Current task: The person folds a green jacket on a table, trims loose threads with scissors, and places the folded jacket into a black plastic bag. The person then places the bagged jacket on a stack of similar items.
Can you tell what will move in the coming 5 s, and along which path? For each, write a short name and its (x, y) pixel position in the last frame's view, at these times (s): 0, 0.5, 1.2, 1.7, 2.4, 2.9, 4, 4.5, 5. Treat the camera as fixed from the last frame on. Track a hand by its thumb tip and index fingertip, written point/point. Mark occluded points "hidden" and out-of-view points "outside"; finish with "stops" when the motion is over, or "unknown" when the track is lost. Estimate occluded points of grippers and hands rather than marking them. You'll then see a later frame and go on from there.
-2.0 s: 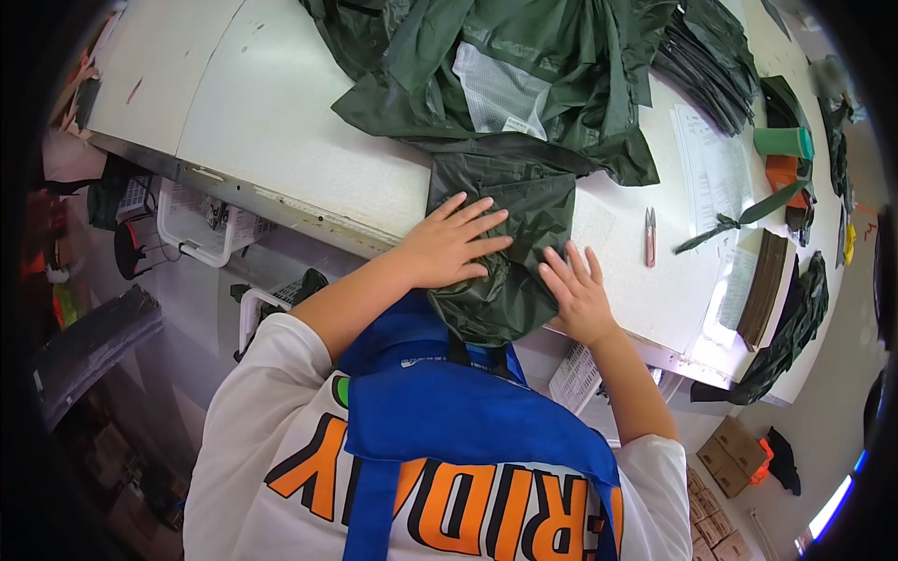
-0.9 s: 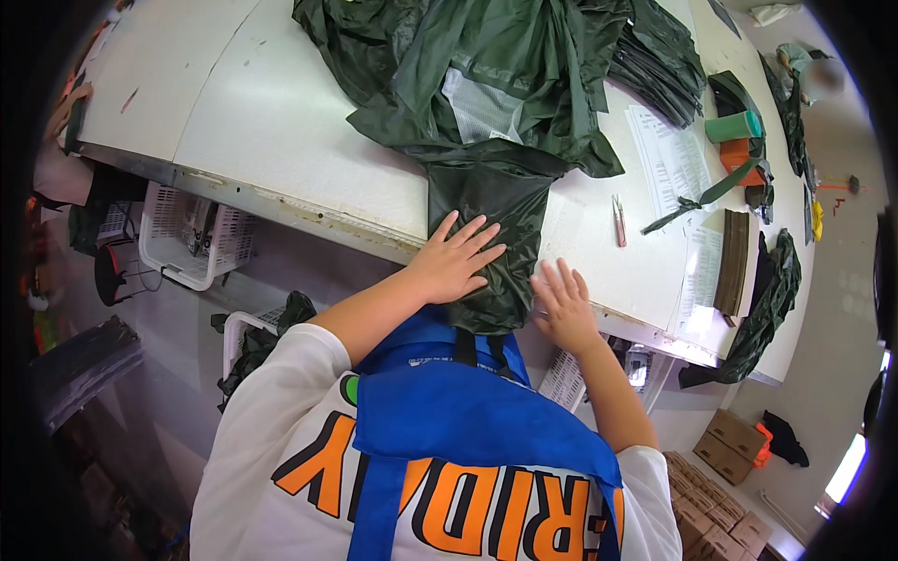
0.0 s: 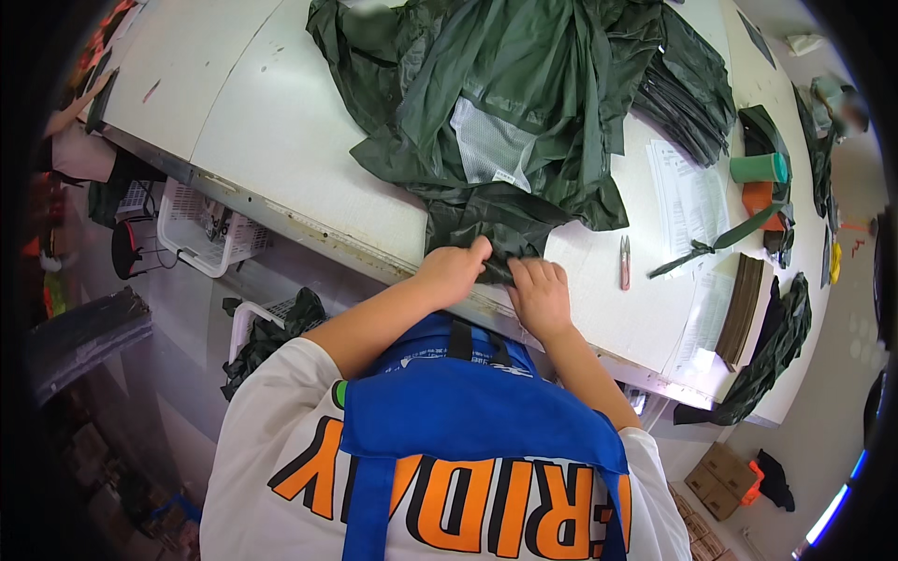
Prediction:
dark green jacket: (498, 77) (501, 76) (500, 71) (503, 66) (505, 54) (496, 62) (489, 91) (486, 90) (483, 95)
left hand: (481, 269)/(478, 257) (488, 259)/(493, 247) (497, 217)/(497, 208) (484, 212)/(489, 200) (455, 225)/(459, 205) (447, 242)/(444, 231) (527, 269)/(518, 263) (522, 268)/(515, 265) (385, 229)/(377, 230)
right hand: (505, 292)/(513, 256) (513, 251)/(516, 238) (513, 235)/(524, 216) (526, 225)/(532, 207) (518, 239)/(529, 222) (510, 239)/(515, 240) (546, 266)/(547, 264) (541, 271)/(542, 264) (576, 276)/(579, 271)

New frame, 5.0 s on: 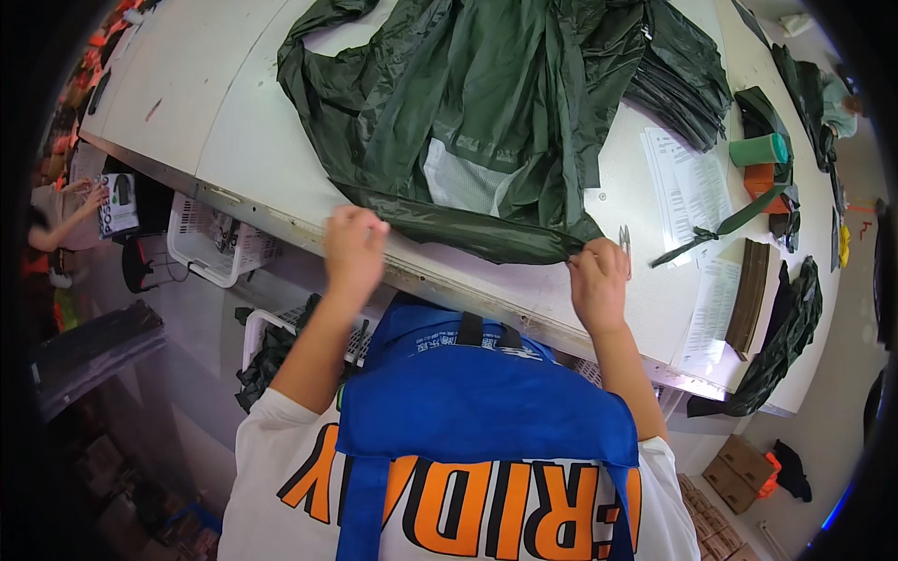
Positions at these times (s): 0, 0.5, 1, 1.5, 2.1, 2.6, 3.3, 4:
dark green jacket: (474, 95) (485, 98) (496, 105) (490, 112) (486, 110) (483, 109) (478, 113) (480, 117)
pink-handled thread snips: (624, 244) (614, 228) (600, 208) (592, 195) (609, 182) (560, 197) (591, 193) (583, 203)
left hand: (388, 229)/(380, 230) (511, 252)/(526, 230) (501, 261)/(520, 256) (542, 264)/(558, 230) (517, 237)/(526, 197) (531, 232)/(524, 207) (533, 247)/(514, 217) (535, 229)/(532, 186)
right hand: (575, 267)/(578, 262) (588, 251)/(617, 223) (597, 220)/(595, 223) (567, 207)/(583, 212) (582, 198)/(588, 187) (540, 218)/(535, 216) (579, 208)/(572, 211) (557, 224)/(555, 228)

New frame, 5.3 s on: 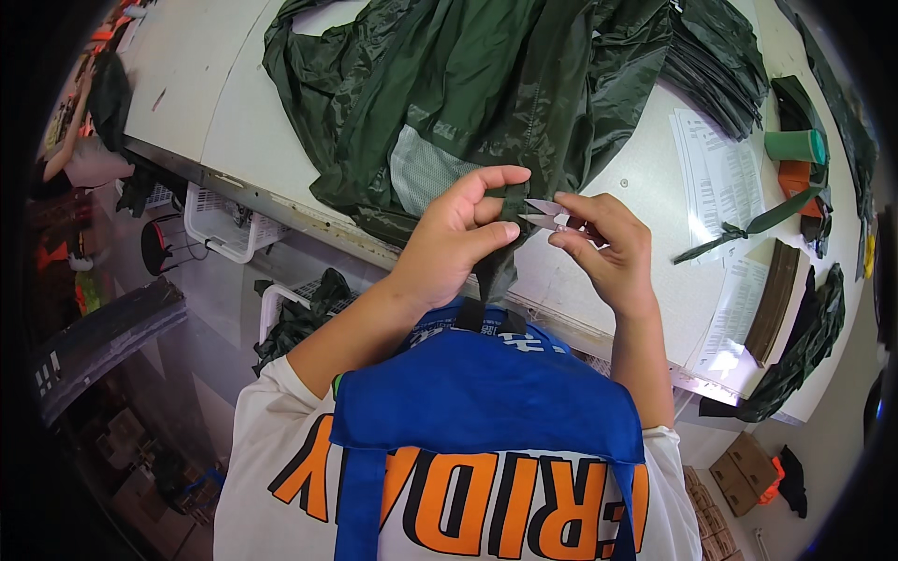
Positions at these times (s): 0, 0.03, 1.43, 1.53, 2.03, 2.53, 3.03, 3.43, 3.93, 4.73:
dark green jacket: (470, 93) (470, 92) (472, 89) (473, 88) (475, 101) (479, 119) (486, 108) (498, 107) (556, 108) (494, 78)
pink-handled thread snips: (558, 219) (558, 219) (563, 222) (564, 222) (636, 217) (606, 224) (567, 234) (574, 259) (544, 217) (477, 135)
left hand: (513, 229)/(524, 175) (513, 229)/(525, 175) (516, 233)/(523, 176) (517, 234)/(523, 176) (389, 196)/(359, 152) (467, 258)/(480, 230) (404, 209)/(383, 203) (431, 185)/(395, 131) (363, 114)/(341, 84) (377, 163)/(370, 139)
right hand: (553, 240)/(558, 199) (552, 240)/(558, 198) (555, 241)/(561, 206) (561, 238)/(569, 204) (616, 237)/(614, 242) (489, 261)/(474, 242) (550, 252)/(523, 242) (562, 276)/(548, 265) (701, 269)/(700, 261) (438, 134)/(451, 146)

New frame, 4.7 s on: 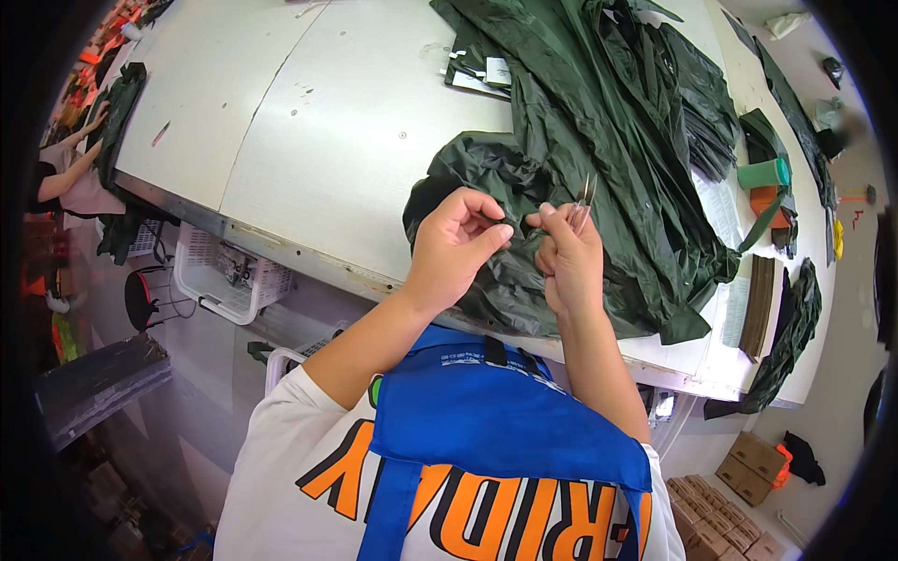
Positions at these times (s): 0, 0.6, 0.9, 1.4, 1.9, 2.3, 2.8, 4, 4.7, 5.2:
dark green jacket: (603, 168) (606, 172) (605, 169) (610, 169) (609, 167) (612, 175) (610, 170) (597, 180) (599, 165) (516, 157)
pink-handled thread snips: (581, 210) (580, 243) (563, 244) (581, 244) (586, 266) (565, 258) (653, 242) hidden hidden (549, 323)
left hand: (503, 231)/(496, 208) (499, 231)/(483, 200) (511, 245)/(489, 208) (512, 241)/(488, 208) (512, 233)/(479, 204) (521, 242)/(492, 211) (509, 247)/(492, 214) (218, 222)/(225, 204) (530, 119)/(487, 87) (405, 187)/(390, 193)
right hand: (550, 208)/(556, 218) (553, 251)/(559, 231) (535, 245)/(544, 228) (543, 242)/(545, 226) (573, 280)/(583, 255) (546, 284)/(573, 255) (645, 241)/(610, 240) (585, 315)/(591, 315) (622, 248)/(626, 247) (554, 318)/(542, 304)

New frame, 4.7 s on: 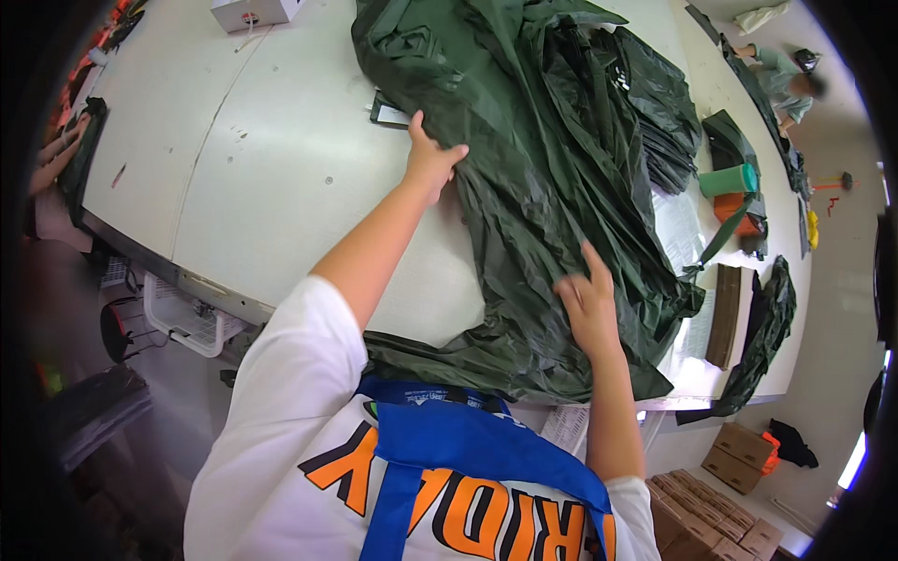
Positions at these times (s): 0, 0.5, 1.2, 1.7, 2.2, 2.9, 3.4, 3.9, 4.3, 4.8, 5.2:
dark green jacket: (540, 196) (443, 199) (476, 224) (488, 202) (488, 215) (483, 225) (491, 212) (485, 208) (480, 220) (487, 225) (489, 227)
pink-handled thread snips: hidden (481, 372) (645, 215) (584, 233) (535, 248) (604, 264) (547, 326) (566, 232) (580, 245) (563, 290) (554, 295)
left hand: (463, 152)/(420, 118) (334, 237)/(325, 238) (415, 48)/(428, 1) (447, 270)/(441, 258) (454, 274)/(448, 268) (468, 335)/(464, 331) (462, 323)/(475, 291) (478, 318)/(500, 299) (483, 333)/(505, 326) (475, 334)/(493, 325) (476, 334)/(492, 327)
right hand: (561, 289)/(567, 286) (486, 366)/(473, 353) (634, 225)/(618, 223) (572, 231)/(566, 216) (542, 251)/(539, 239) (581, 265)/(584, 256) (528, 314)/(523, 305) (566, 230)/(563, 220) (553, 252)/(554, 240) (547, 307)/(566, 278) (539, 310)/(555, 286)

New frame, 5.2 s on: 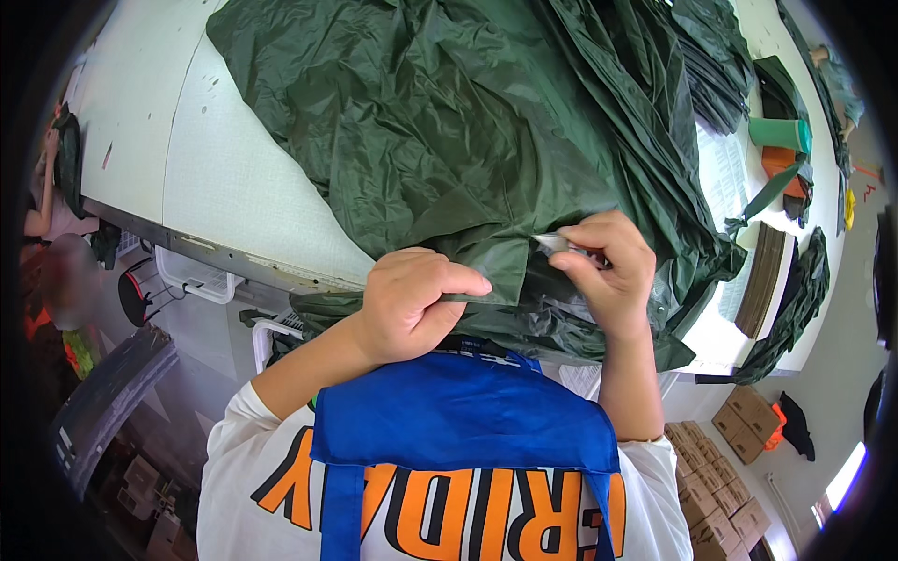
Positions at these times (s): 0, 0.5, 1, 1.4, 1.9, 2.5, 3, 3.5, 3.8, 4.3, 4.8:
dark green jacket: (477, 154) (478, 146) (489, 131) (466, 148) (405, 147) (387, 173) (394, 187) (385, 208) (386, 209) (361, 193) (371, 194)
pink-handled thread snips: (568, 245) (588, 227) (661, 133) (481, 318) (546, 294) (612, 269) (598, 236) (447, 170) (418, 169) (574, 227) (554, 292)
left hand: (461, 295)/(478, 289) (456, 290)/(475, 284) (479, 243)/(481, 230) (471, 113)/(426, 29) (271, 167)/(273, 154) (254, 174)/(279, 140) (359, 241)/(381, 214) (312, 236)/(368, 211) (315, 224)/(371, 205) (268, 227)/(323, 194) (257, 241)/(306, 207)
right hand: (548, 264)/(570, 234) (577, 239)/(600, 210) (649, 133)/(657, 132) (493, 310)/(496, 297) (542, 94)/(542, 92) (612, 277)/(614, 251) (572, 249)/(568, 234) (453, 176)/(436, 174) (440, 178)/(410, 166) (555, 195)/(529, 188) (526, 246)/(514, 244)

